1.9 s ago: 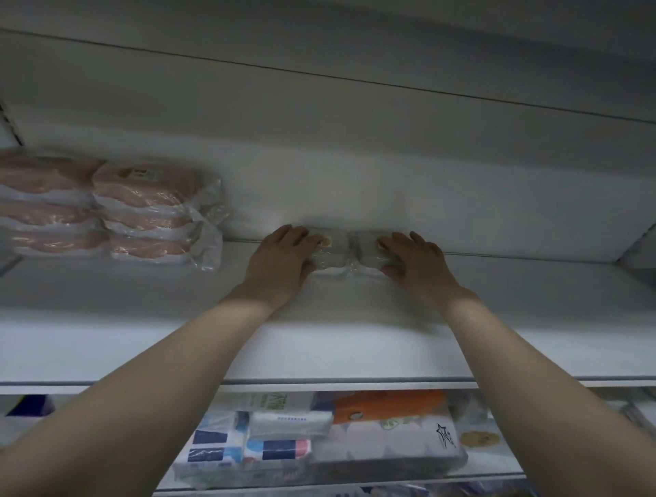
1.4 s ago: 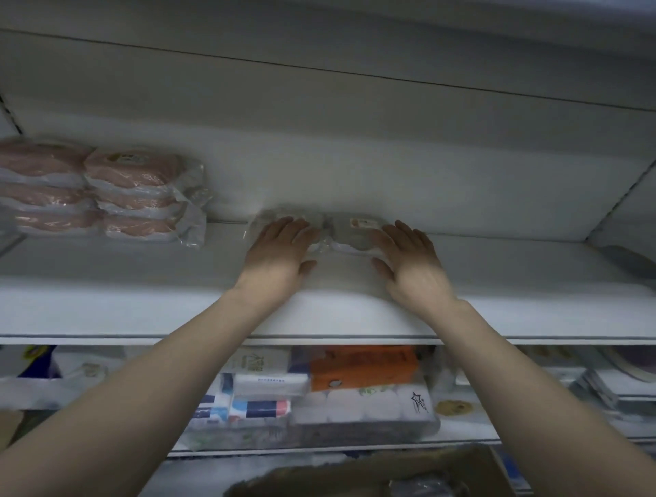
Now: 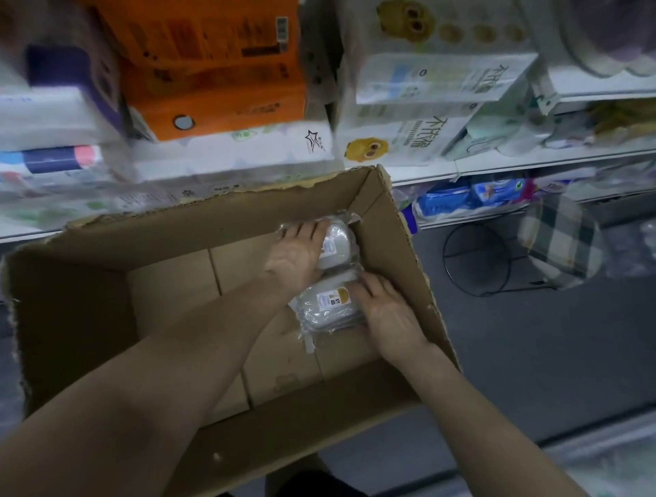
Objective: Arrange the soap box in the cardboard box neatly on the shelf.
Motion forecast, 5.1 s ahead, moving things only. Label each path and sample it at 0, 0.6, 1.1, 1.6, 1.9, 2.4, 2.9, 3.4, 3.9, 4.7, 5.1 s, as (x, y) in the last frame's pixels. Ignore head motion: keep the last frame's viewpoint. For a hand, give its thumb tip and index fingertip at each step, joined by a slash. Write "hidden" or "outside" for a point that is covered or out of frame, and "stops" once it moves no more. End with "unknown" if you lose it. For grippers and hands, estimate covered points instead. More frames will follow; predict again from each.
grey wrapped soap box: (326, 244) (228, 291) (204, 306) (206, 309) (216, 310) (209, 315) (103, 275) outside outside outside outside
grey wrapped soap box: (332, 302) (321, 293) (316, 262) (305, 270) (306, 266) (295, 260) (209, 184) hidden outside outside hidden
left hand: (330, 273)/(324, 217) (229, 321)/(204, 263) (209, 330)/(181, 282) (213, 320)/(177, 284) (190, 324)/(235, 286) (220, 344)/(202, 287) (101, 344)/(41, 238) unknown
right hand: (365, 312)/(350, 283) (333, 321)/(321, 264) (303, 264)/(344, 237) (329, 281)/(287, 247) (309, 297)/(306, 236) (297, 295)/(305, 232) (228, 236)/(248, 103) unknown

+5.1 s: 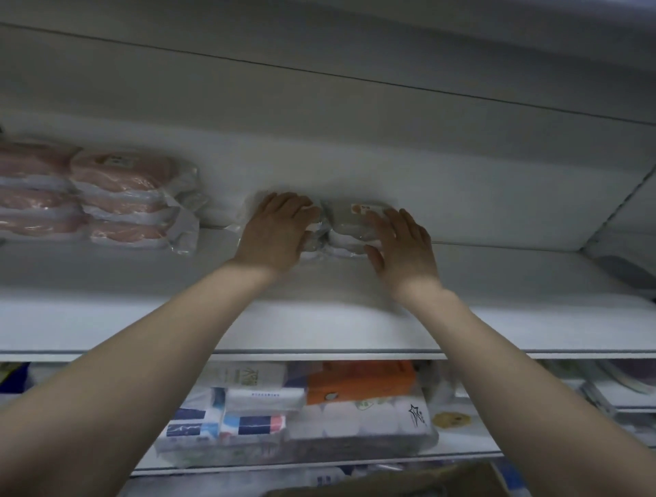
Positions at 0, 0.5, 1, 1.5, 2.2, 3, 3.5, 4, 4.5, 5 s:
grey wrapped soap box: outside outside outside outside outside (332, 433) (257, 287) (270, 192) (296, 190) (295, 188)
grey wrapped soap box: outside outside outside outside outside (457, 385) (385, 224) (362, 200) (365, 198) (363, 192)
left hand: (301, 236)/(311, 217) (382, 391)/(375, 352) outside outside outside outside/(312, 408) (260, 336)/(235, 260) (262, 221)/(253, 159) (288, 193)/(299, 164) (282, 235)/(276, 176)
right hand: (371, 250)/(369, 212) (481, 396)/(476, 354) outside outside outside (474, 463)/(502, 365) (398, 259)/(399, 201) (372, 212)/(361, 187) (374, 231)/(376, 188) (353, 216)/(361, 183)

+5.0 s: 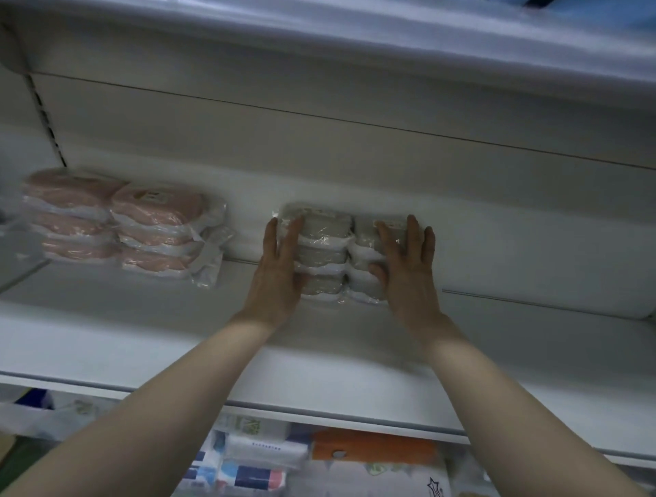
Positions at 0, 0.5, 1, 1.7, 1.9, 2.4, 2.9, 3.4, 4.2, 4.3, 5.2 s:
left hand: (299, 276)/(298, 219) (302, 292)/(294, 221) (302, 294)/(316, 225) (305, 285)/(332, 235) (294, 280)/(317, 239) (167, 339)/(191, 295) outside (34, 258)/outside (54, 253)/(17, 181) (55, 254)/(26, 182) outside/(4, 202)
right hand: (374, 262)/(385, 229) (373, 282)/(432, 234) (376, 286)/(424, 232) (369, 286)/(390, 230) (369, 284)/(389, 226) (304, 313)/(319, 256) (116, 323)/(119, 258) (150, 261)/(167, 202) (143, 251)/(170, 194) (135, 247)/(153, 188) (68, 236)/(85, 186)

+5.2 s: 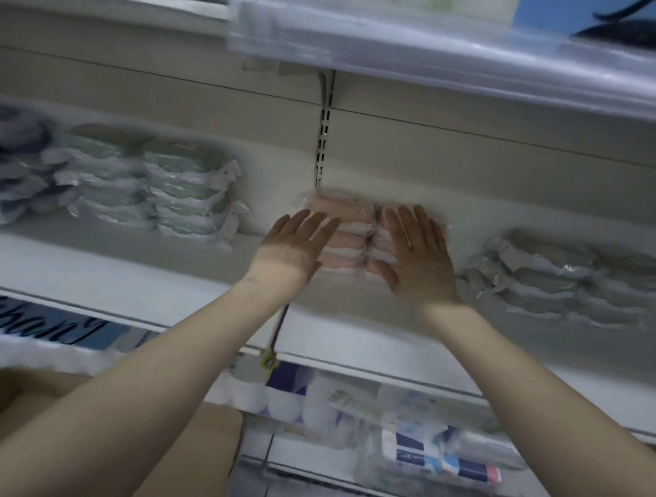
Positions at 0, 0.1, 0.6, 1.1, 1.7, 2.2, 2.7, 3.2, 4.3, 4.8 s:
left hand: (307, 271)/(328, 224) (280, 279)/(299, 232) (62, 307)/(81, 253) (69, 243)/(81, 189) (111, 206)/(126, 167) (114, 209)/(73, 137) (115, 202)/(74, 134) (73, 207)/(48, 142) outside outside
right hand: (379, 255)/(395, 213) (364, 267)/(376, 220) (171, 306)/(174, 248) (181, 244)/(159, 189) (191, 231)/(169, 175) (168, 210)/(193, 156) (161, 203)/(176, 152) (151, 205)/(164, 157) outside outside

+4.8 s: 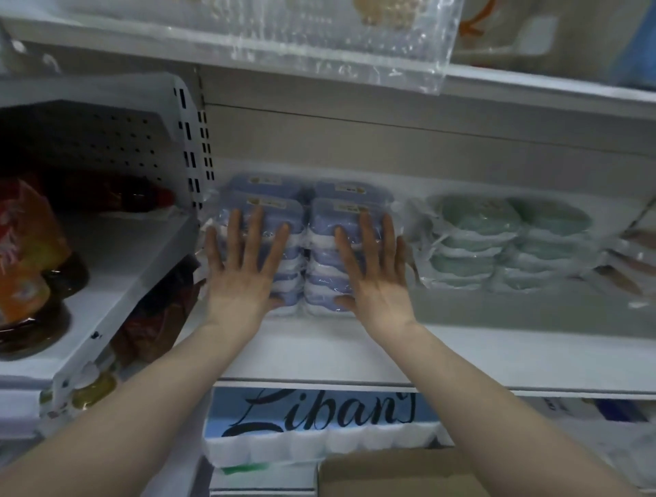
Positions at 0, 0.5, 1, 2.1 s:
left hand: (281, 305)/(278, 223) (283, 252)/(232, 185) (276, 258)/(215, 187) (263, 305)/(274, 235)
right hand: (339, 306)/(344, 229) (335, 252)/(378, 190) (323, 249)/(365, 197) (343, 295)/(338, 237)

